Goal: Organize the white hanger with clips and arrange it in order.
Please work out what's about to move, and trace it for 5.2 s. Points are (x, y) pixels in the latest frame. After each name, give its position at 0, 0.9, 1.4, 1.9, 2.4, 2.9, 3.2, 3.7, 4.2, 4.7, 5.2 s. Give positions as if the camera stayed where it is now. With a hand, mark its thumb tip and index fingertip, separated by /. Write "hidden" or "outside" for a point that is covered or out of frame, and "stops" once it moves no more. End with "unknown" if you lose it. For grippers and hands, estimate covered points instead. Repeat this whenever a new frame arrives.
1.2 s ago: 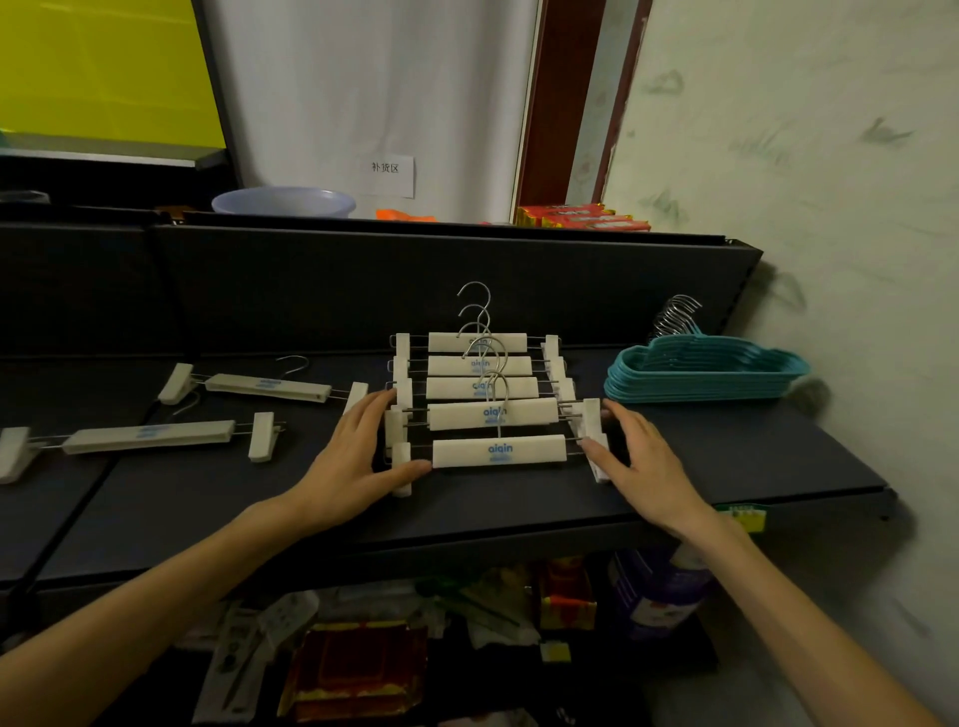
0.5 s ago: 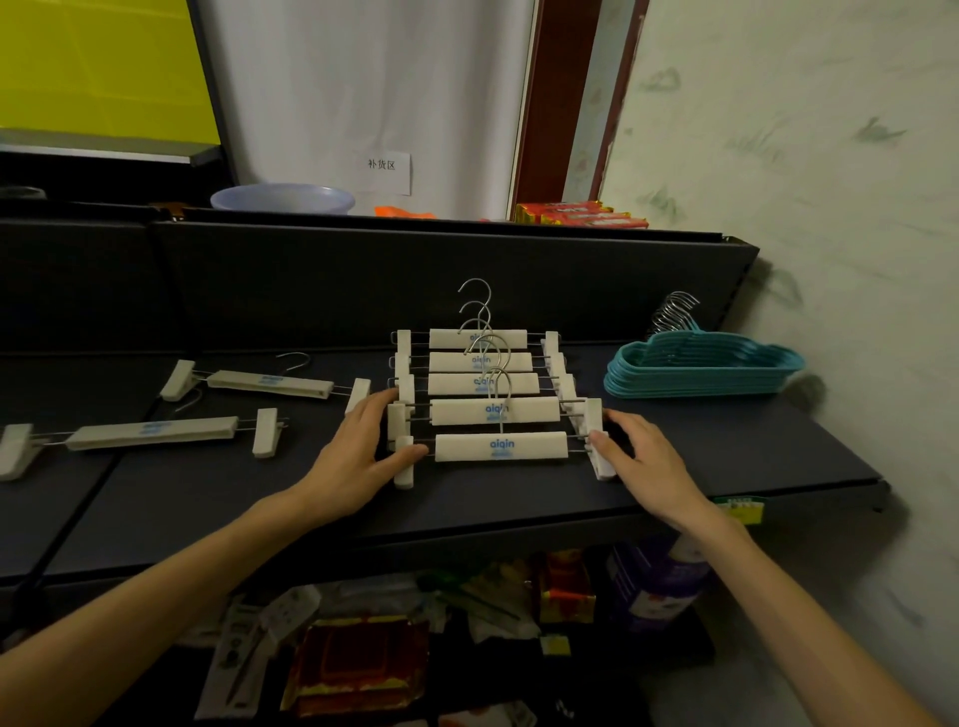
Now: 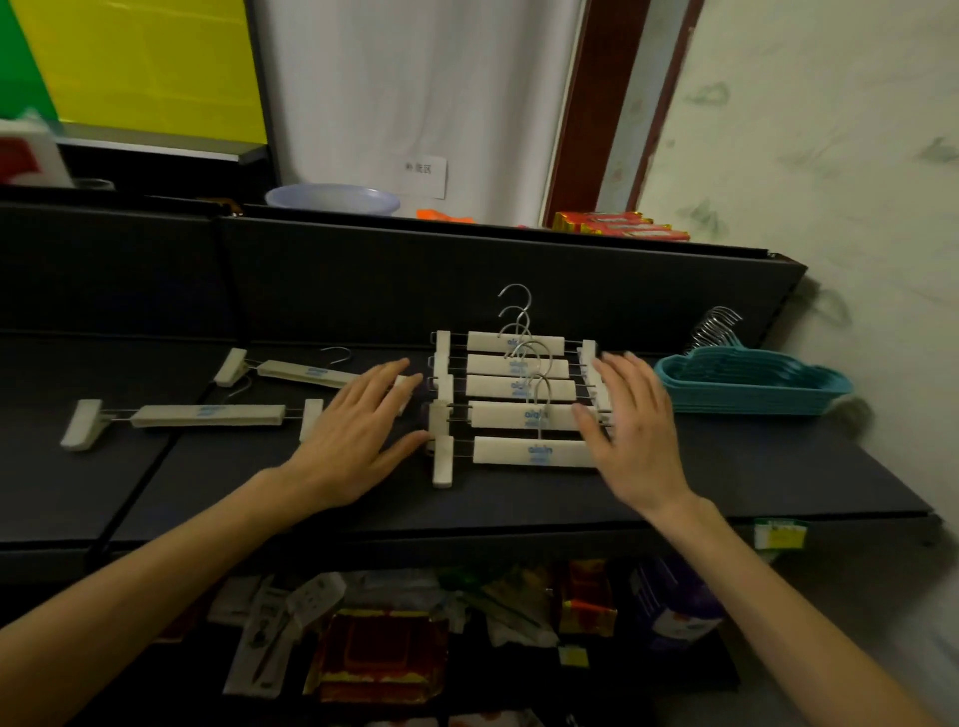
white clip hanger: (304, 375) (298, 349) (441, 289) (507, 292) (512, 321) (510, 345) (521, 352) stops
white clip hanger: (208, 415) (208, 415) (208, 415) (208, 415) (208, 415) (208, 415) (208, 415) (208, 415) (208, 415) (195, 411) (231, 366)
left hand: (425, 432)/(417, 367) (229, 355)/(220, 319) (360, 284)/(368, 268) (441, 290)/(440, 280) (453, 315)/(451, 305) (450, 338)/(455, 330) (461, 344)/(468, 334) (451, 357)/(467, 339) (382, 344)/(393, 325) (149, 391)/(157, 380) (151, 388)/(157, 365)
right hand: (579, 402)/(597, 361) (357, 348)/(352, 334) (531, 309)/(517, 294) (581, 302)/(577, 299) (580, 323)/(580, 322) (583, 341)/(581, 341) (589, 349)/(588, 344) (599, 368)/(586, 346) (527, 279)/(521, 253) (288, 431)/(293, 389) (332, 384)/(326, 349)

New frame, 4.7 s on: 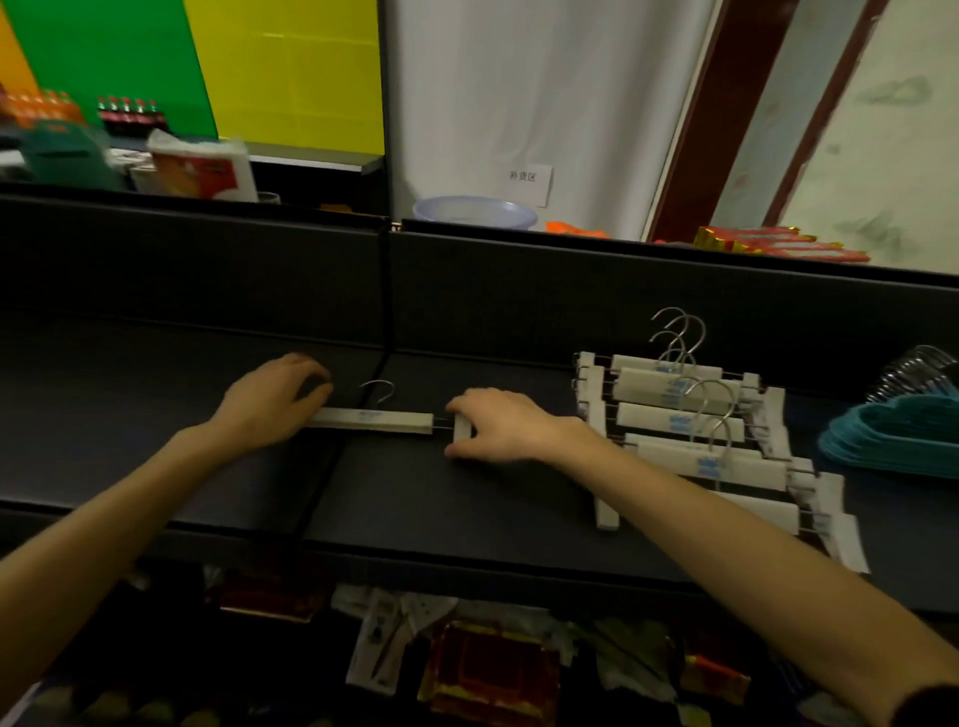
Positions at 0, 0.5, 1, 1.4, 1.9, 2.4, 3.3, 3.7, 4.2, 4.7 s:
white clip hanger: (369, 420) (407, 381) (630, 332) (715, 349) (707, 395) (699, 407) (699, 409) (697, 408) (707, 409) (710, 413)
left hand: (324, 395)/(327, 384) (329, 394)/(334, 372) (522, 342)/(534, 321) (607, 337)/(615, 325) (598, 384)/(608, 369) (595, 402)/(602, 385) (591, 419)/(602, 389) (598, 417)/(596, 381) (627, 417)/(568, 380) (630, 414)/(570, 377)
right hand: (447, 447)/(446, 404) (491, 404)/(485, 367) (730, 350)/(720, 323) (807, 376)/(788, 359) (792, 424)/(776, 396) (782, 435)/(768, 409) (777, 434)/(768, 401) (785, 422)/(781, 398) (814, 436)/(809, 418) (852, 441)/(833, 424)

